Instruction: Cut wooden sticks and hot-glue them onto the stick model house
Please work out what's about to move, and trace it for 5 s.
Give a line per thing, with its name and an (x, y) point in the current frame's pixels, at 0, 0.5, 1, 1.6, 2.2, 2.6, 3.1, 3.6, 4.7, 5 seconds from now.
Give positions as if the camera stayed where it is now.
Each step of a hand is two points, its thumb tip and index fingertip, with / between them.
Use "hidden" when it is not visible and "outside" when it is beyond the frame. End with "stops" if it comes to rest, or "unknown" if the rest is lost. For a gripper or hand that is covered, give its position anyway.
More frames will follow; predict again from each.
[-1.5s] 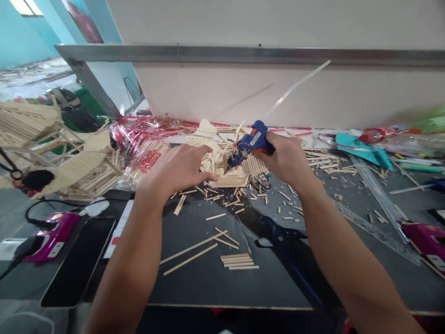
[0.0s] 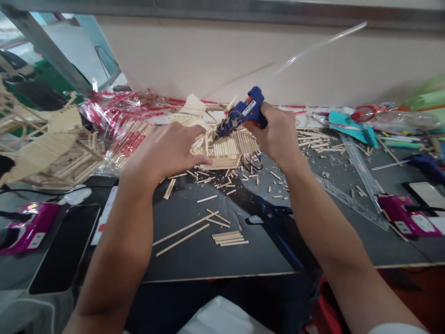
blue hot glue gun: (245, 111) (247, 109) (246, 107) (247, 105) (252, 101) (257, 100) stops
right hand: (246, 124)/(247, 118) (243, 122)/(248, 113) (241, 119)/(247, 107) (242, 120)/(248, 116) (242, 115)/(251, 114) (246, 112)/(256, 112) (245, 113)/(254, 113) (247, 113)/(257, 112) (245, 116)/(259, 115) (246, 116)/(259, 116)

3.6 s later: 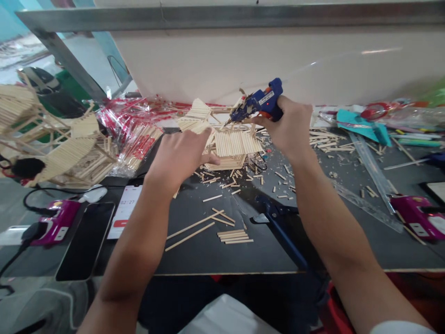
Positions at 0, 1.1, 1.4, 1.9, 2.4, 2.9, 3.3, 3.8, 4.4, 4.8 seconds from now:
blue hot glue gun: (261, 101) (262, 103) (262, 103) (263, 102) (258, 101) (272, 98) (294, 127) (292, 162) (285, 162) (287, 163)
left hand: (219, 158)/(209, 132) (216, 155)/(213, 138) (216, 155)/(213, 138) (215, 146)/(209, 133) (222, 134)/(216, 132) (168, 97)/(163, 95) (137, 155)/(145, 162) (177, 216)/(185, 209) (178, 215)/(179, 218) (167, 214)/(168, 234)
right hand: (251, 115)/(260, 113) (249, 117)/(263, 117) (250, 118)/(263, 117) (250, 117)/(267, 118) (249, 118)/(264, 117) (258, 115)/(276, 116) (279, 141)/(299, 145) (283, 171)/(300, 176) (286, 169)/(292, 167) (290, 167)/(296, 161)

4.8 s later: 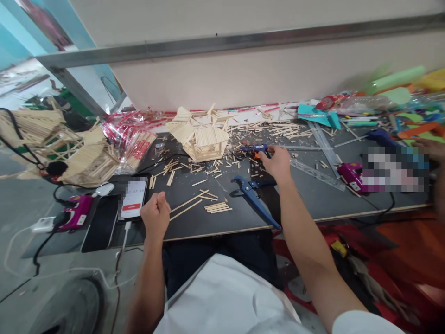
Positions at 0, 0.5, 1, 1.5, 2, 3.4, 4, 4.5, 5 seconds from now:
long wooden stick: (188, 201) (188, 201) (188, 201) (188, 201) (188, 201) (188, 194) (188, 189) (204, 192) (213, 203)
left hand: (163, 193)/(166, 210) (167, 193)/(171, 190) (174, 194)/(172, 195) (165, 196)/(172, 190) (173, 194)/(171, 197) (182, 198)/(181, 198) (180, 197)/(184, 189) (195, 199)/(198, 192) (177, 201)/(185, 198)
right hand: (260, 153)/(265, 148) (259, 152)/(262, 149) (259, 152)/(261, 150) (260, 152)/(261, 149) (259, 152)/(260, 150) (259, 152)/(260, 149) (261, 148)/(260, 146) (225, 182)/(221, 175) (245, 212)/(238, 211)

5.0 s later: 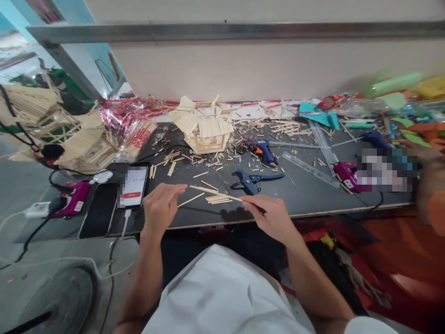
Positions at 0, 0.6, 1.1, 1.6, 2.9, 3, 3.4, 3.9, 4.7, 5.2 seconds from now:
long wooden stick: (216, 193) (205, 192) (173, 185) (181, 188) (201, 153) (199, 153) (200, 153) (201, 154) (201, 154) (199, 140)
left hand: (180, 189)/(187, 188) (208, 192)/(214, 196) (172, 192)/(171, 192) (176, 196)/(177, 191) (203, 141)/(204, 147) (202, 141)/(203, 147) (200, 141)/(201, 150) (201, 142)/(200, 148) (203, 140)/(200, 146) (199, 144)/(198, 152)
right hand: (246, 203)/(240, 202) (223, 218)/(218, 222) (228, 206)/(223, 202) (226, 202)/(222, 194) (204, 124)/(201, 124) (205, 125)/(200, 124) (205, 126)/(198, 126) (205, 126)/(199, 127) (205, 126)/(198, 127) (205, 127)/(194, 127)

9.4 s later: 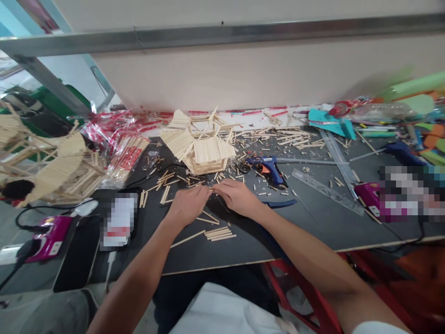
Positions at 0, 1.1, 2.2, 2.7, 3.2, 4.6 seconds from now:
blue plier-style cutter: (266, 212) (266, 212) (266, 212) (266, 212) (266, 212) (251, 216)

